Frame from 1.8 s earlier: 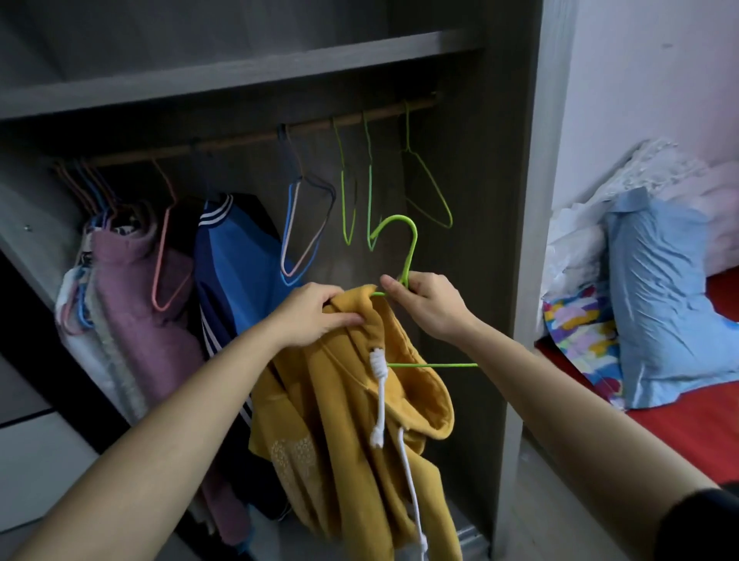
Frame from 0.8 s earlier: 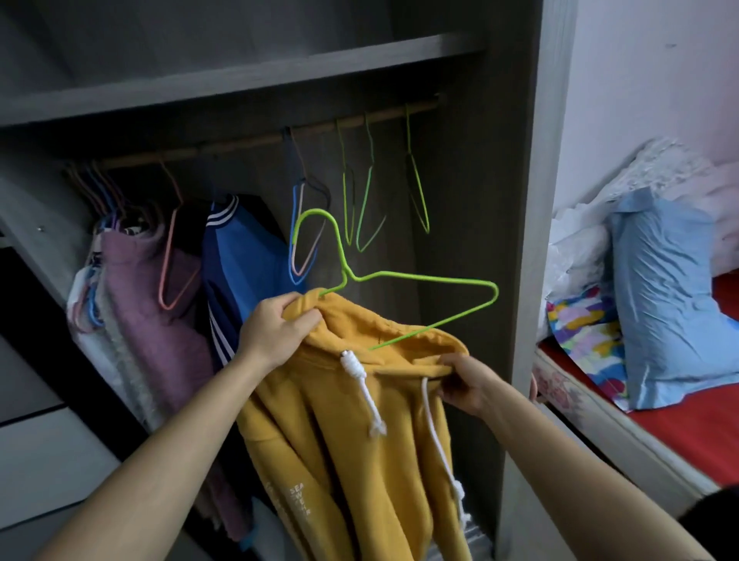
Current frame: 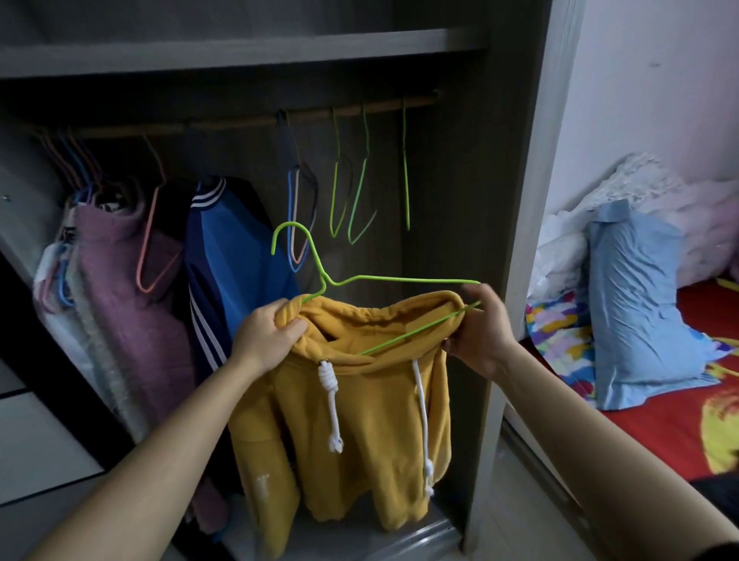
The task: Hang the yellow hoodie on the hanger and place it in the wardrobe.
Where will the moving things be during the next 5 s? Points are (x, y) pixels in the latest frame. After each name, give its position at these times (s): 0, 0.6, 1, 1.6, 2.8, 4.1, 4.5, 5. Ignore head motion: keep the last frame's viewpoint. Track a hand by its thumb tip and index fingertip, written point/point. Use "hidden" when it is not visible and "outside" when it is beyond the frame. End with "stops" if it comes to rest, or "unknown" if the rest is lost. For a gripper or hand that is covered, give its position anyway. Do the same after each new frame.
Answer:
yellow hoodie: (352, 405) (365, 424) (349, 424) (361, 432) (374, 424) (298, 392) (247, 326) (287, 281)
lime green hanger: (330, 287) (309, 312) (332, 333) (337, 348) (354, 316) (267, 251) (223, 189) (242, 166)
left hand: (304, 319)/(298, 328) (327, 297)/(305, 330) (343, 319)/(324, 335) (341, 359)/(334, 333) (337, 331)/(316, 347) (230, 271)/(221, 242) (200, 245)/(187, 210) (185, 157)/(176, 119)
right hand: (462, 282)/(437, 311) (443, 309)/(445, 317) (462, 290)/(462, 293) (407, 260)/(403, 276) (366, 313)/(372, 311) (269, 257)/(276, 276) (227, 214)/(219, 217) (241, 186)/(240, 185)

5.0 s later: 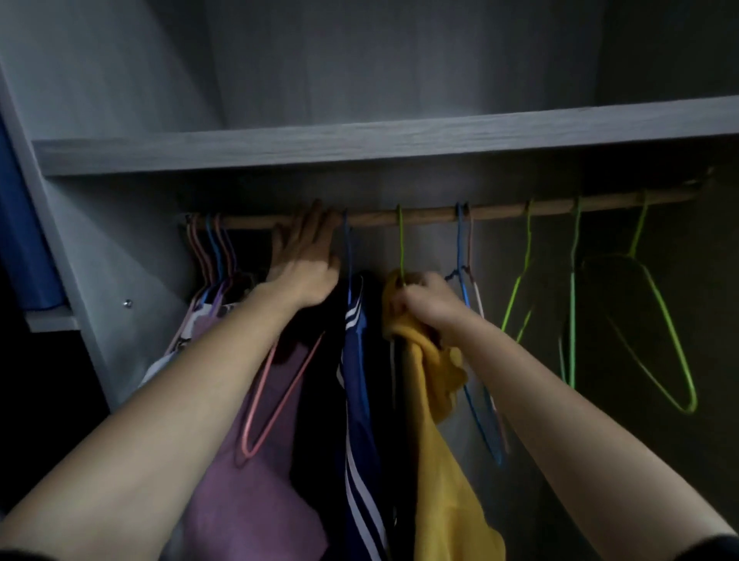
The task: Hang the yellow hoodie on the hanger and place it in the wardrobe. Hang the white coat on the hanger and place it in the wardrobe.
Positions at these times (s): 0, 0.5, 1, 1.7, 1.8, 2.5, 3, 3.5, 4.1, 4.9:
yellow hoodie: (439, 451) (420, 466) (417, 412) stops
left hand: (332, 256)/(331, 210) (338, 252)/(331, 214) (566, 381)/(550, 301) unknown
right hand: (396, 302)/(394, 299) (399, 318)/(407, 295) outside unknown

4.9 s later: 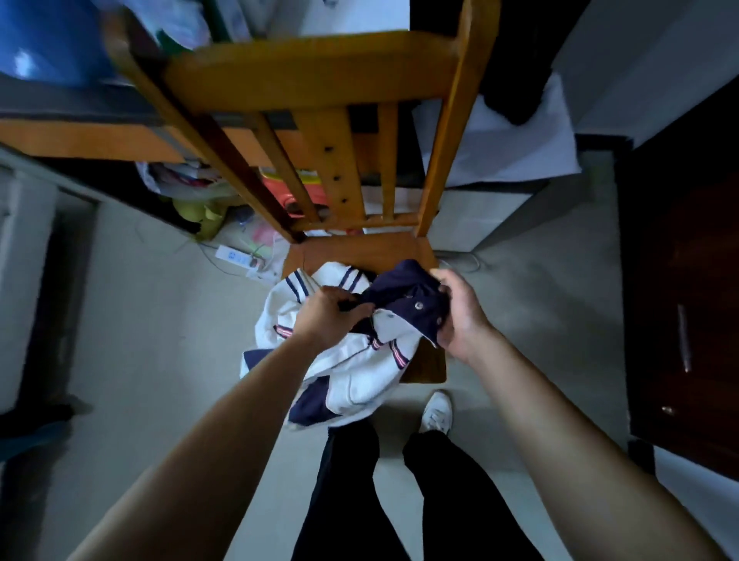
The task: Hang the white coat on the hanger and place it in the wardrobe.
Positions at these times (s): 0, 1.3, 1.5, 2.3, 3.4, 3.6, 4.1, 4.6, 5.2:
white coat with navy collar: (346, 347) outside outside outside hidden hidden hidden hidden outside
left hand: (373, 305)/(362, 314) outside outside unknown

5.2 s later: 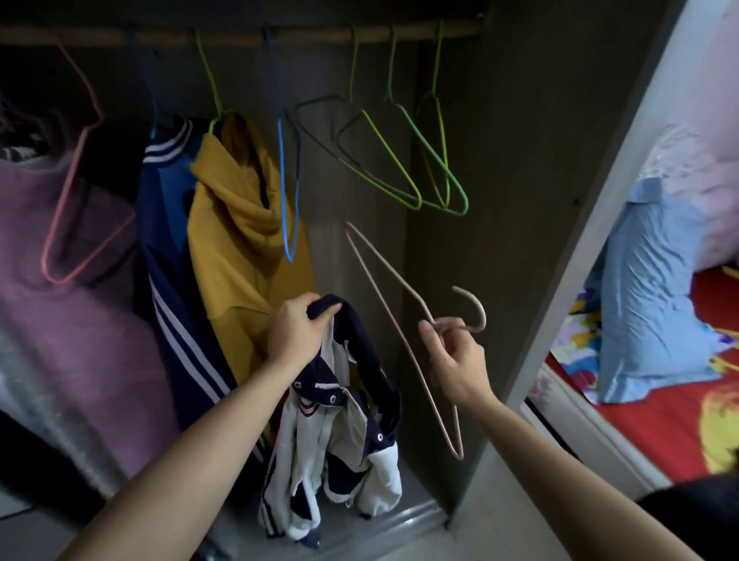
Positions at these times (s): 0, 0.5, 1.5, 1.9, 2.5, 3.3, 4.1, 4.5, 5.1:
white coat with navy collar: (335, 434) (343, 459) (541, 481) (540, 511) (469, 492) (465, 483) (445, 482) (407, 460) (412, 495)
pale pink hanger: (416, 335) (474, 419) (596, 427) (596, 446) (555, 425) (544, 369) (516, 337) (457, 325) (413, 371)
left hand: (337, 304)/(329, 314) (378, 332)/(372, 332) (464, 338)/(454, 326) (493, 310)/(483, 321) (525, 354)/(506, 351) (466, 335)/(469, 339) (514, 316)/(482, 317) (437, 309)/(418, 307) (402, 375)/(385, 365)
right hand: (424, 322)/(426, 341) (504, 409)/(510, 435) (651, 347)/(615, 367) (601, 375)/(582, 404) (568, 341)/(562, 376) (583, 348)/(577, 382) (524, 393)/(617, 384) (526, 416)/(522, 420) (565, 386)/(553, 384)

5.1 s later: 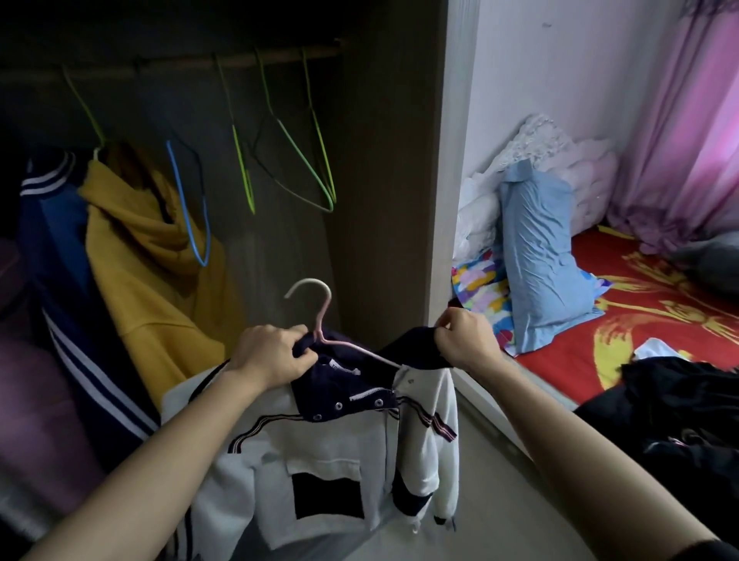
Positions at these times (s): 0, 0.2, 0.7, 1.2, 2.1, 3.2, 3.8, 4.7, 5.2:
white coat with navy collar: (335, 445) (353, 443) (371, 418) (366, 406) (390, 388) (291, 310) (300, 290) (298, 315) (298, 315)
pale pink hanger: (326, 345) (342, 341) (347, 305) (398, 298) (340, 243) (177, 131) (200, 134) (176, 141) hidden
left hand: (311, 347)/(300, 344) (333, 340)/(320, 338) (337, 309)/(334, 320) (325, 280)/(330, 288) (315, 257)/(316, 258) (118, 197)/(103, 184) (136, 145)/(92, 70) (208, 330)/(207, 304) (460, 481)/(461, 420)
right hand: (445, 329)/(439, 331) (429, 299)/(416, 292) (420, 313)/(425, 284) (426, 305)/(423, 304) (371, 245)/(383, 268) (200, 168)/(190, 155) (208, 158)/(206, 152) (273, 328)/(288, 294) outside/(643, 555)

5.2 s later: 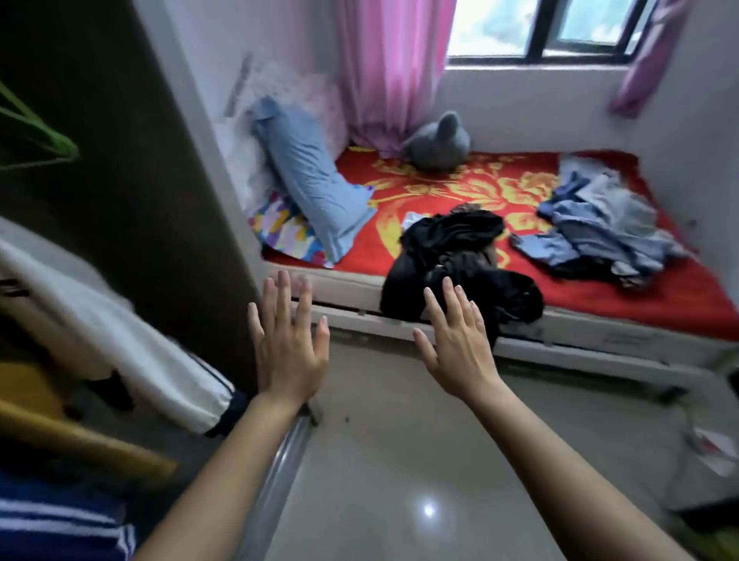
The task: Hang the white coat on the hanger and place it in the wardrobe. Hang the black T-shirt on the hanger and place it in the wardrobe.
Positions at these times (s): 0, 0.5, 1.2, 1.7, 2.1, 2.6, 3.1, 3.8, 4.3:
black T-shirt with teal trim: (491, 295) (491, 295) (491, 295) (491, 295) (491, 295) (491, 295) (480, 300) (497, 232) (502, 288)
left hand: (321, 323)/(303, 284) outside outside (650, 330)/(640, 302) (554, 256)/(537, 240) (478, 230)/(466, 221) (453, 281)/(433, 286) (479, 189)/(479, 190) (480, 288)/(476, 284)
right hand: (418, 334)/(430, 297) outside outside (729, 391)/outside (622, 277)/(646, 254) (524, 246)/(535, 232) (481, 277)/(487, 270) (526, 196)/(522, 195) (529, 285)/(526, 287)

